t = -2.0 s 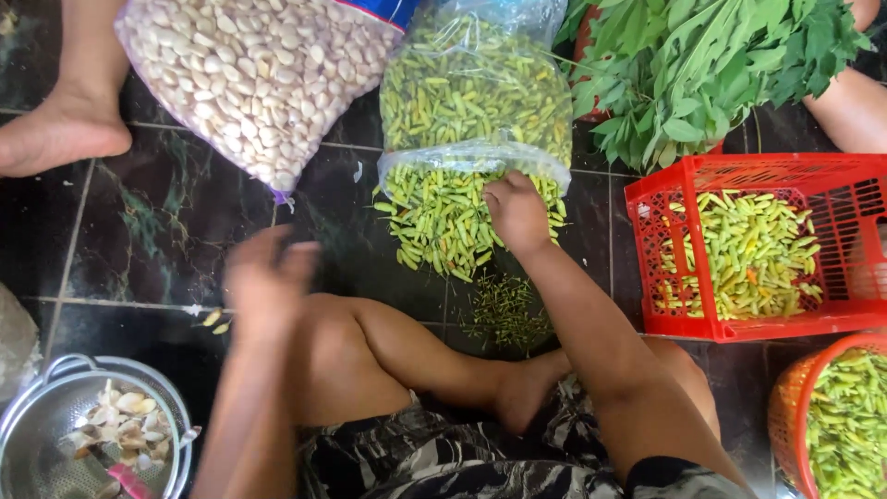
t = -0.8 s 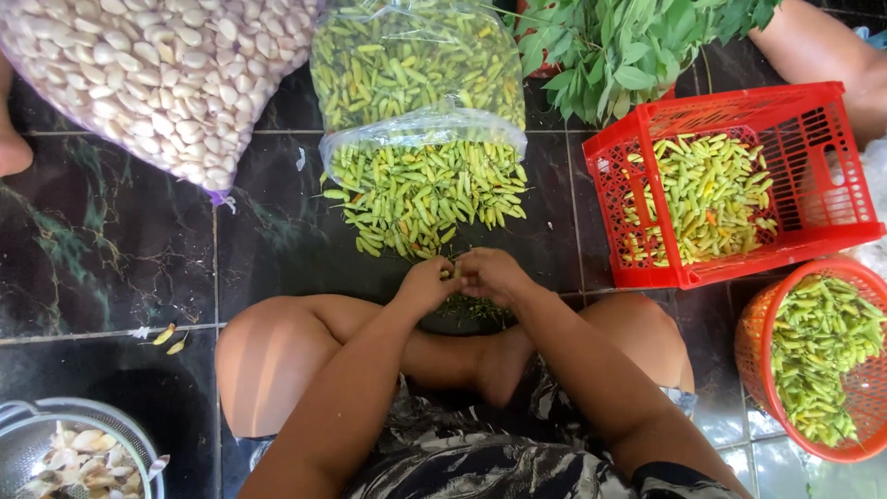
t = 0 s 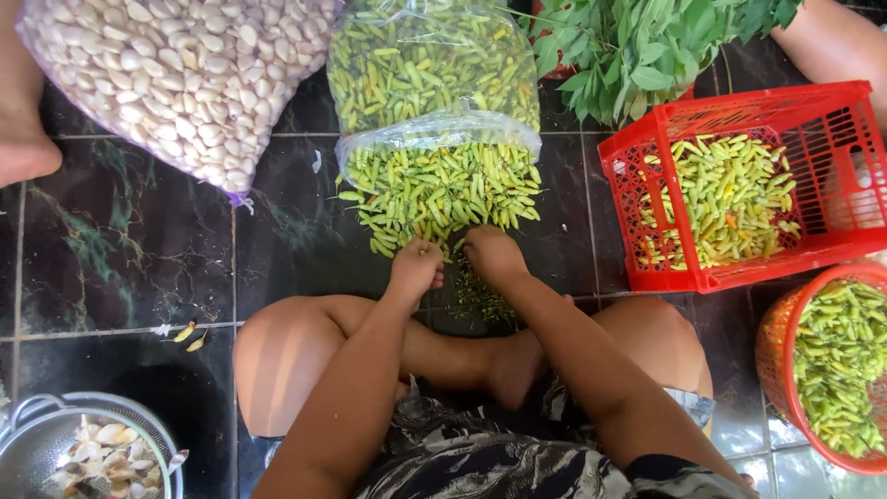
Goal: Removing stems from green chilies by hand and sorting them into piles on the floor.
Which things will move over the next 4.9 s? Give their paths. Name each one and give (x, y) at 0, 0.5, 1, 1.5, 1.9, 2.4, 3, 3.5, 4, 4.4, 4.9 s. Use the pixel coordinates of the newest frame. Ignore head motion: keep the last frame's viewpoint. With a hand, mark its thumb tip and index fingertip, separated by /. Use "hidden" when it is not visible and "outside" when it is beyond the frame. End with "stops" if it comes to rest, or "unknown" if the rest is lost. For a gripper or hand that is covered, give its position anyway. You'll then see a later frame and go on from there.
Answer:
handful of green chilies: (435, 263) (454, 281) (446, 268) (441, 254) (436, 259) (441, 253) (434, 251) (450, 270) (428, 257) (458, 274) (446, 263)
left hand: (438, 253)/(435, 250) (459, 287)/(454, 284) (458, 274)/(448, 268) (452, 261)/(450, 258) (441, 232)/(443, 249) (449, 246)/(449, 253) (445, 251)/(435, 253) (462, 274)/(457, 270) (438, 233)/(432, 243) (470, 282)/(459, 277) (448, 251)/(449, 259)
right hand: (475, 242)/(479, 251) (467, 257)/(467, 263) (465, 261)/(465, 261) (473, 252)/(472, 249) (458, 230)/(461, 237) (471, 271)/(481, 279) (450, 258)/(450, 258) (468, 266)/(466, 273) (467, 258)/(464, 259) (470, 272)/(466, 268) (474, 264)/(468, 259)

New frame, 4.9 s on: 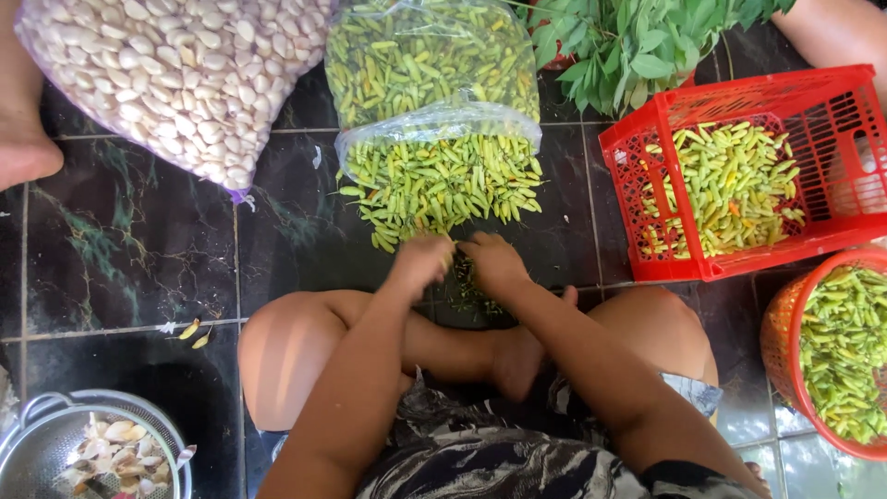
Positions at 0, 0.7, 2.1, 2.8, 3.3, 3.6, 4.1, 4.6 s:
handful of green chilies: (445, 258) (453, 262) (455, 270) (459, 268) (441, 258) (440, 250) (453, 268) (413, 250)
left hand: (447, 246)/(449, 254) (467, 270)/(457, 264) (463, 275)/(453, 272) (470, 278)/(466, 279) (454, 259)/(452, 257) (448, 261)/(447, 253) (463, 279)/(444, 272) (414, 221)/(416, 221)
right hand: (474, 259)/(468, 253) (472, 244)/(470, 256) (487, 256)/(487, 259) (480, 264)/(480, 269) (471, 250)/(463, 241) (482, 248)/(483, 248) (475, 256)/(479, 259) (461, 236)/(463, 237)

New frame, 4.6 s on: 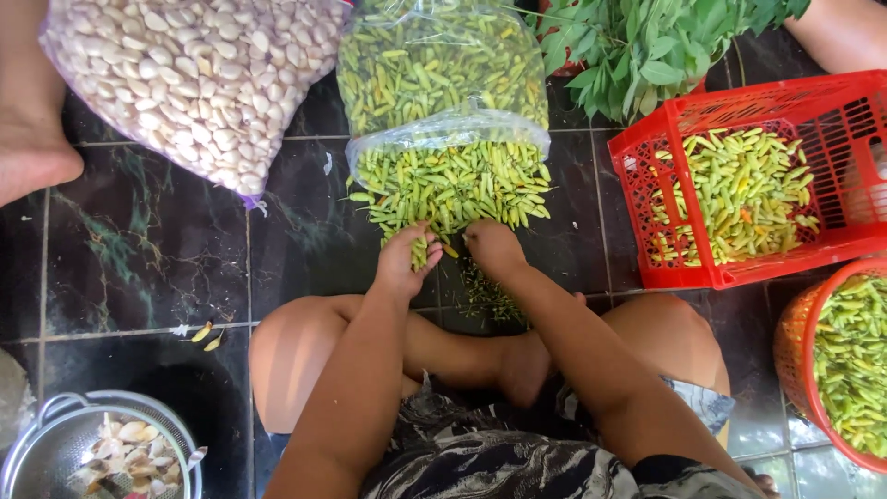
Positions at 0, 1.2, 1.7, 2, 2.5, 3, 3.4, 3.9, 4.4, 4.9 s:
handful of green chilies: (420, 252) (453, 267) (405, 233) (431, 251) (459, 264) (443, 255) (459, 249) (635, 204) hidden hidden
left hand: (420, 224)/(423, 224) (462, 277)/(453, 278) (404, 209)/(408, 202) (441, 229)/(437, 231) (468, 279)/(452, 267) (452, 254)/(446, 253) (473, 256)/(467, 254) (661, 184)/(634, 177) (623, 176)/(604, 164) (329, 275)/(341, 268)
right hand: (467, 238)/(469, 240) (470, 262)/(473, 269) (417, 249)/(418, 252) (470, 248)/(467, 241) (476, 266)/(475, 270) (482, 241)/(479, 232) (476, 260)/(477, 275) (494, 258)/(508, 265) (482, 261)/(484, 260) (601, 303)/(601, 293)

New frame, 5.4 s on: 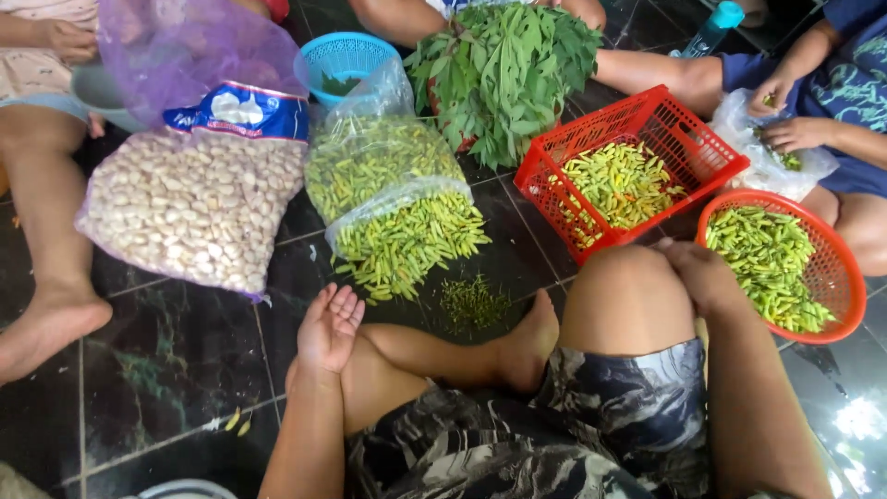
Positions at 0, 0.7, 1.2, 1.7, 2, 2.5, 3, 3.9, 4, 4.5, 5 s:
handful of green chilies: hidden hidden hidden hidden hidden (421, 303) (410, 314) (432, 321) (433, 327) (426, 325) (420, 323)
left hand: (325, 294)/(331, 291) (307, 299)/(312, 292) (306, 301)/(311, 294) (347, 331)/(347, 325) (421, 306)/(422, 306) (418, 299)/(419, 304) (399, 306)/(403, 300) (419, 301)/(438, 325) (419, 299)/(438, 323) (412, 297)/(427, 317) (404, 299)/(427, 318)
right hand: (666, 244)/(657, 254) (627, 211)/(607, 217) (546, 244)/(553, 232) (524, 102)/(501, 113) (503, 111)/(472, 114) (451, 213)/(440, 222) (466, 285)/(473, 278) (459, 276)/(460, 268) (469, 254)/(472, 247) (425, 311)/(427, 313) (447, 268)/(451, 263)

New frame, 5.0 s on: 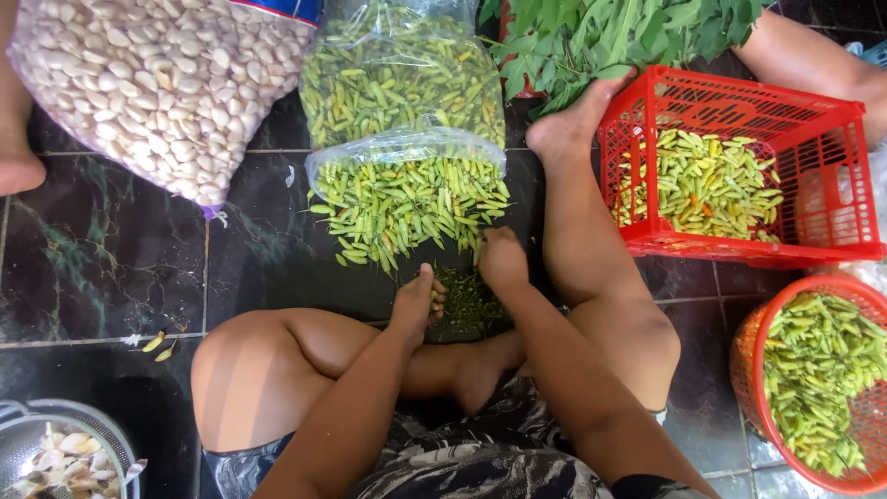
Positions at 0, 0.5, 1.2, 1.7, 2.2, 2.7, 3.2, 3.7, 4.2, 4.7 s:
handful of green chilies: (434, 297) (443, 295) (427, 291) (427, 294) (425, 290) (431, 281) (420, 286) (423, 280) (428, 284) (421, 278)
left hand: (423, 267)/(442, 292) (431, 267)/(440, 286) (408, 264)/(438, 289) (419, 261)/(427, 279) (426, 262)/(429, 283) (428, 264)/(430, 276) (412, 267)/(422, 268) (437, 273)/(433, 276) (421, 259)/(426, 273) (443, 276)/(438, 277)
right hand: (479, 244)/(484, 238) (450, 279)/(461, 268) (477, 245)/(471, 235) (428, 295)/(439, 299) (474, 256)/(483, 251) (444, 277)/(445, 284) (456, 261)/(473, 247) (452, 265)/(451, 266) (442, 283)/(439, 285) (443, 265)/(445, 267)

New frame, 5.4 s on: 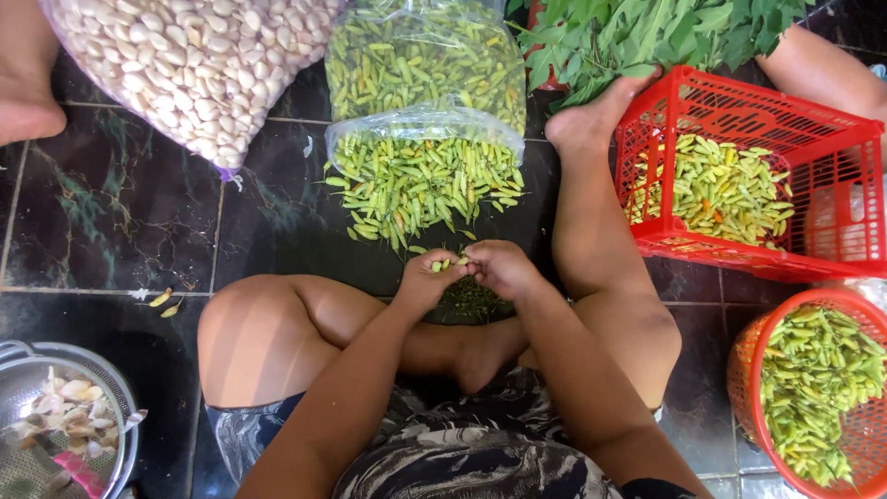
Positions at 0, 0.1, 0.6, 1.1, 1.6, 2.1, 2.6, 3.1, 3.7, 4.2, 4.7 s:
handful of green chilies: (442, 265) (437, 262) (411, 266) (438, 273) (390, 257) (437, 267) (415, 265) (431, 258) (549, 265) hidden hidden
left hand: (464, 266)/(458, 261) (457, 259)/(455, 254) (403, 237)/(413, 239) (455, 274)/(450, 270) (388, 232)/(385, 237) (452, 273)/(444, 266) (414, 242)/(420, 235) (418, 235)/(426, 233) (581, 304)/(576, 246) (476, 266)/(469, 240) (461, 262)/(454, 251)
right hand: (469, 249)/(468, 251) (473, 251)/(471, 251) (466, 239)/(466, 233) (455, 260)/(457, 268) (417, 252)/(420, 254) (451, 250)/(456, 259) (466, 235)/(474, 247) (451, 249)/(446, 238) (556, 245)/(536, 232) (716, 63)/(712, 51) (490, 224)/(504, 209)

